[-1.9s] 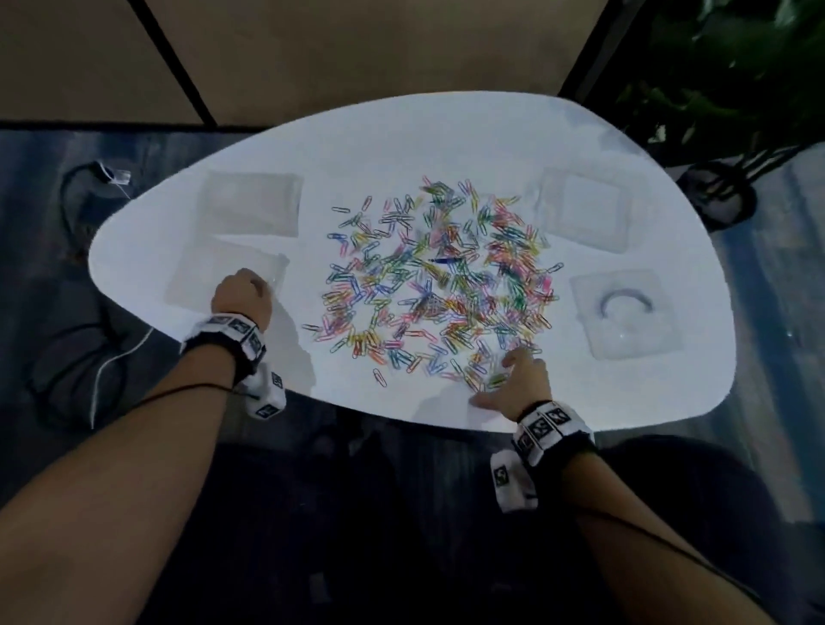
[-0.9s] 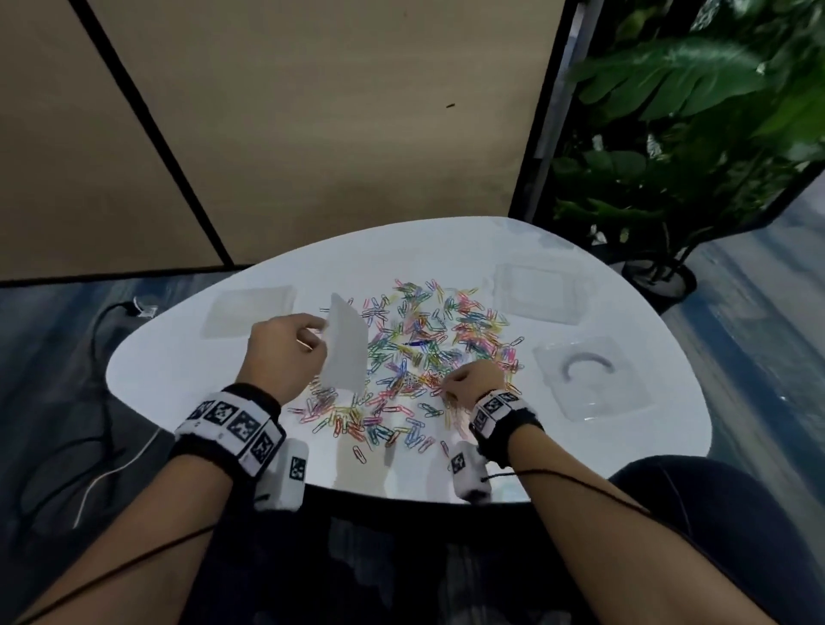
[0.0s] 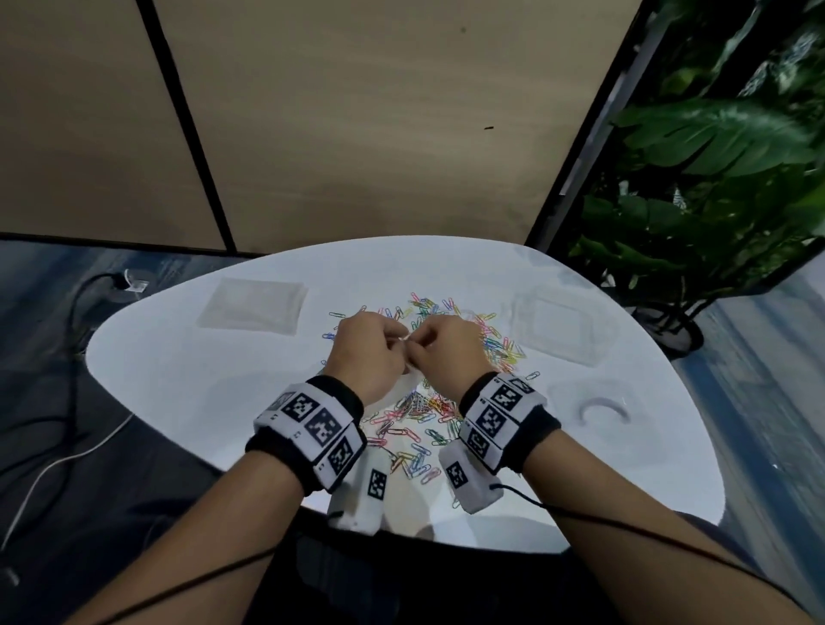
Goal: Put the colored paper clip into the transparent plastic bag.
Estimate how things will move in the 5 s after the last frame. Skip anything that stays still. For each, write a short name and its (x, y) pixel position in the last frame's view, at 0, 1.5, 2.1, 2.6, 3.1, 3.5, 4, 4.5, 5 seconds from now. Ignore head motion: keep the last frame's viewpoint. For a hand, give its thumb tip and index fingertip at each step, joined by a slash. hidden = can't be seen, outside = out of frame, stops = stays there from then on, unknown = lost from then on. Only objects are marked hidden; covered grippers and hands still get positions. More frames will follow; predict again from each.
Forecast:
transparent plastic bag: (397, 380) (377, 374) (378, 378) (384, 392) (374, 387) (386, 360) (353, 369) (351, 371) (380, 391)
pinch of colored paper clips: hidden hidden (434, 314) (404, 344) hidden hidden hidden hidden hidden
pinch of colored paper clips: hidden hidden hidden hidden hidden hidden hidden (466, 390) (385, 345)
left hand: (396, 338)/(403, 329) (370, 331)/(380, 324) (372, 345)/(375, 341) (385, 343)/(394, 337) (378, 341)/(389, 334) (365, 328)/(372, 321) (345, 334)/(350, 326) (342, 336)/(352, 330) (372, 346)/(384, 347)
right hand: (415, 344)/(411, 354) (483, 423)/(464, 409) (444, 326)/(434, 320) (402, 354)/(401, 347) (409, 360)/(384, 344) (460, 394)/(461, 365) (454, 436)/(446, 391) (466, 389)/(468, 392) (391, 352)/(385, 345)

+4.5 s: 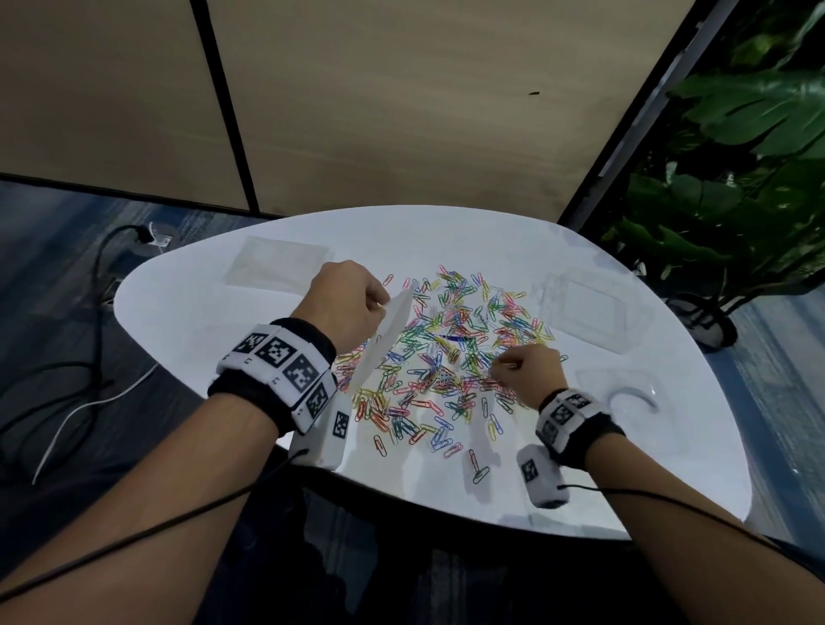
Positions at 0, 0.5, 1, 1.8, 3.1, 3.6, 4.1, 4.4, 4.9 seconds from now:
transparent plastic bag: (383, 338) (412, 360) (401, 371) (377, 340) (423, 354) (414, 357) (408, 352) (402, 329) (298, 326)
pinch of colored paper clips: (494, 367) (420, 313) hidden hidden hidden hidden hidden hidden hidden
pinch of colored paper clips: hidden hidden hidden hidden (441, 310) (427, 319) hidden hidden hidden
left hand: (376, 300)/(386, 295) (406, 314)/(418, 315) (413, 326)/(422, 317) (373, 304)/(381, 306) (425, 304)/(432, 307) (416, 303)/(430, 306) (399, 299)/(406, 296) (378, 290)/(388, 293) (282, 293)/(290, 297)
right hand: (494, 366)/(495, 369) (426, 321)/(420, 313) (434, 341)/(411, 336) (456, 425)/(459, 396) (444, 306)/(446, 308) (429, 325)/(417, 325) (427, 324)/(413, 304) (435, 300)/(423, 296) (380, 443)/(408, 379)

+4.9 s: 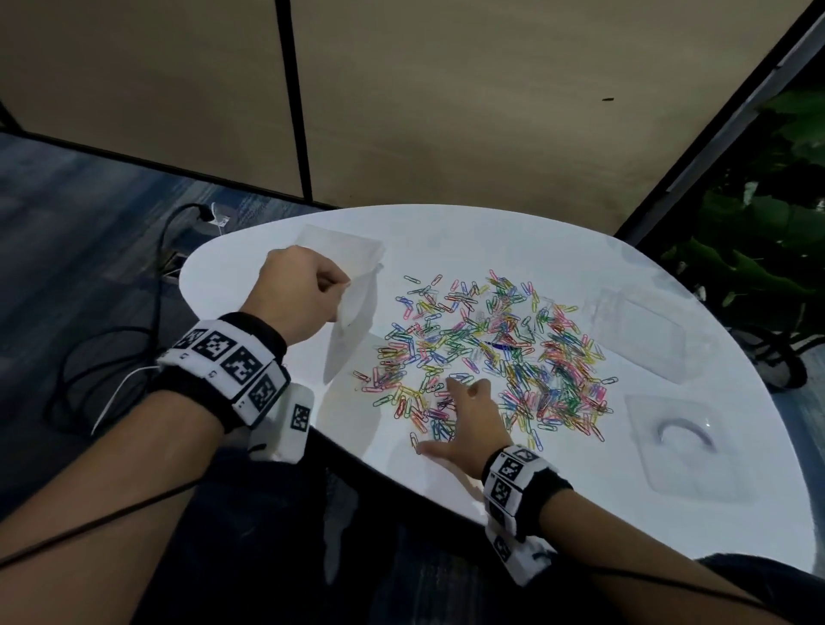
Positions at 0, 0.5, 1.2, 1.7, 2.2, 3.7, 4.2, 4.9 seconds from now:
transparent plastic bag: (353, 320) (333, 332) (370, 359) (362, 361) (334, 331) (345, 355) (339, 331) (345, 341)
pinch of colored paper clips: hidden (460, 380) (389, 324) (374, 333) hidden hidden hidden hidden
left hand: (342, 285)/(348, 290) (320, 298)/(324, 301) (376, 316)/(389, 325) (365, 316)/(380, 326) (314, 286)/(327, 295) (336, 309)/(352, 318) (325, 290)/(334, 296) (332, 303)/(344, 306)
right hand: (417, 443)/(449, 383) (458, 383)/(457, 387) (390, 335)/(385, 334) (378, 344)/(366, 329) (388, 349)/(371, 348) (357, 334)/(353, 328) (375, 315)/(364, 314) (433, 407)/(407, 382)

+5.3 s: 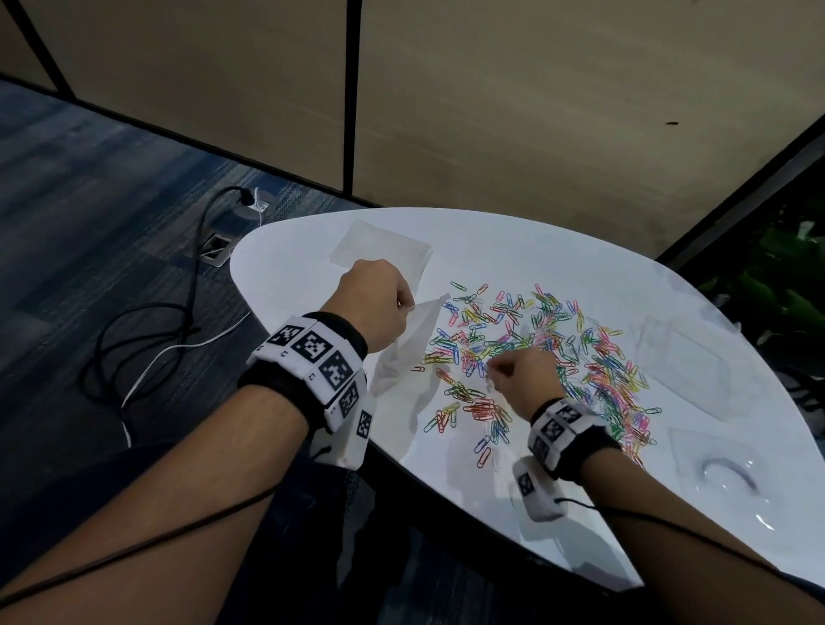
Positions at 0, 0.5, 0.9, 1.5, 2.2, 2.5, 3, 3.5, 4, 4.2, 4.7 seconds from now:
transparent plastic bag: (407, 341) (414, 356) (414, 364) (391, 336) (402, 338) (405, 341) (416, 374) (427, 369) (411, 365) (406, 342) (393, 340)
pinch of colored paper clips: (491, 370) (433, 320) (428, 335) hidden hidden hidden hidden hidden hidden hidden hidden
pinch of colored paper clips: hidden hidden hidden hidden (476, 390) (499, 352) (439, 341) hidden hidden hidden hidden
left hand: (405, 306)/(412, 311) (419, 314)/(429, 320) (417, 318)/(431, 327) (377, 298)/(391, 305) (406, 304)/(406, 312) (409, 310)/(412, 317) (427, 327)/(436, 333) (442, 337)/(443, 339) (421, 323)/(431, 330) (393, 311)/(410, 314) (376, 301)/(390, 308)
right hand: (496, 369)/(494, 383) (440, 327)/(436, 315) (437, 345)/(422, 336) (423, 473)/(404, 429) (492, 395)/(483, 400) (501, 361)/(502, 353) (444, 338)/(436, 337) (436, 357)/(429, 352) (461, 346)/(433, 335) (479, 408)/(491, 369) (453, 403)/(474, 362)

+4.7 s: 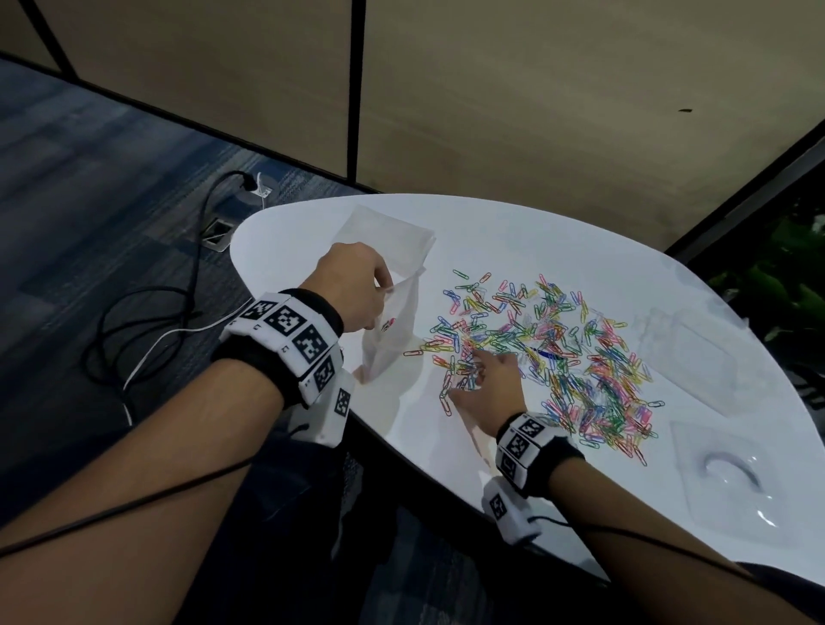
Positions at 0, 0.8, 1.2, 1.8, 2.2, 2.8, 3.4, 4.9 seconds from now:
transparent plastic bag: (392, 325) (401, 328) (399, 348) (400, 352) (391, 329) (383, 324) (391, 330) (397, 354)
pinch of colored paper clips: hidden (485, 301) (420, 320) hidden hidden hidden hidden hidden
pinch of colored paper clips: hidden hidden hidden hidden hidden hidden (474, 341) (414, 338)
left hand: (375, 285)/(390, 293) (392, 290)/(403, 299) (404, 303)/(416, 311) (402, 311)/(420, 303) (374, 288)/(391, 283) (362, 283)/(380, 280) (373, 289)/(392, 286) (399, 318)/(415, 313)
right hand: (452, 391)/(475, 351) (495, 303)/(491, 294) (423, 335)/(413, 315) (434, 343)/(413, 327) (448, 424)/(457, 397) (423, 377)/(408, 349) (480, 341)/(481, 349) (432, 342)/(403, 345)

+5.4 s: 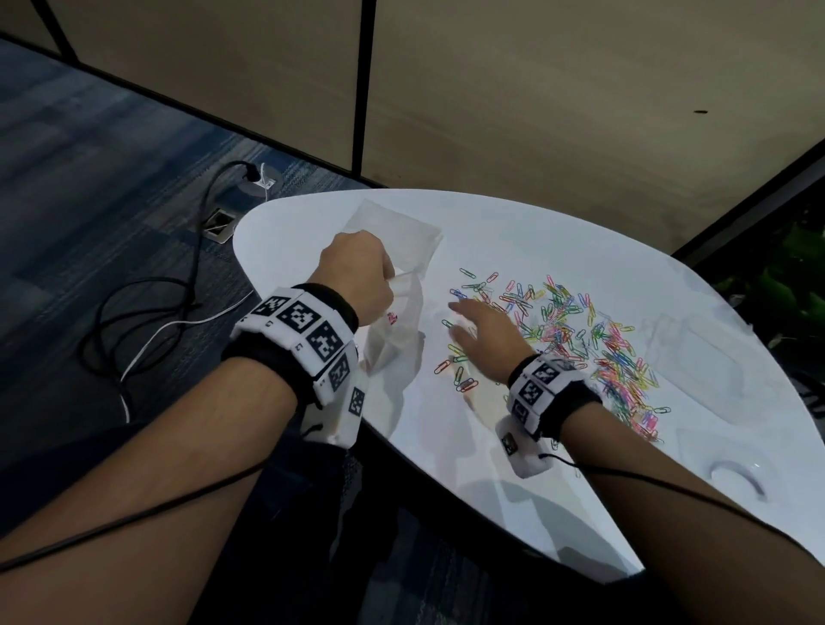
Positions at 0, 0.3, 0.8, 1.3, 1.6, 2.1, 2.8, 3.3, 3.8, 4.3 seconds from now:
transparent plastic bag: (396, 322) (394, 324) (407, 327) (433, 340) (430, 361) (435, 344) (454, 345) (457, 372) (473, 392) (460, 352)
pinch of colored paper clips: hidden hidden (483, 375) (491, 305) (446, 325) hidden hidden hidden hidden hidden
pinch of colored paper clips: hidden hidden hidden hidden hidden hidden (536, 389) (531, 341) (505, 355) hidden
left hand: (377, 287)/(393, 283) (381, 284)/(395, 281) (396, 297)/(412, 296) (421, 312)/(438, 310) (442, 313)/(451, 316) (418, 299)/(433, 303) (445, 315)/(458, 313) (462, 331)/(482, 342) (504, 343)/(515, 338) (447, 308)/(464, 305)
right hand: (455, 327)/(451, 309) (430, 392)/(425, 354) (496, 377)/(491, 385) (502, 300)/(496, 295) (446, 334)/(436, 318) (496, 321)/(473, 314) (546, 391)/(540, 399) (547, 342)/(535, 336) (499, 368)/(492, 356) (494, 394)/(481, 367)

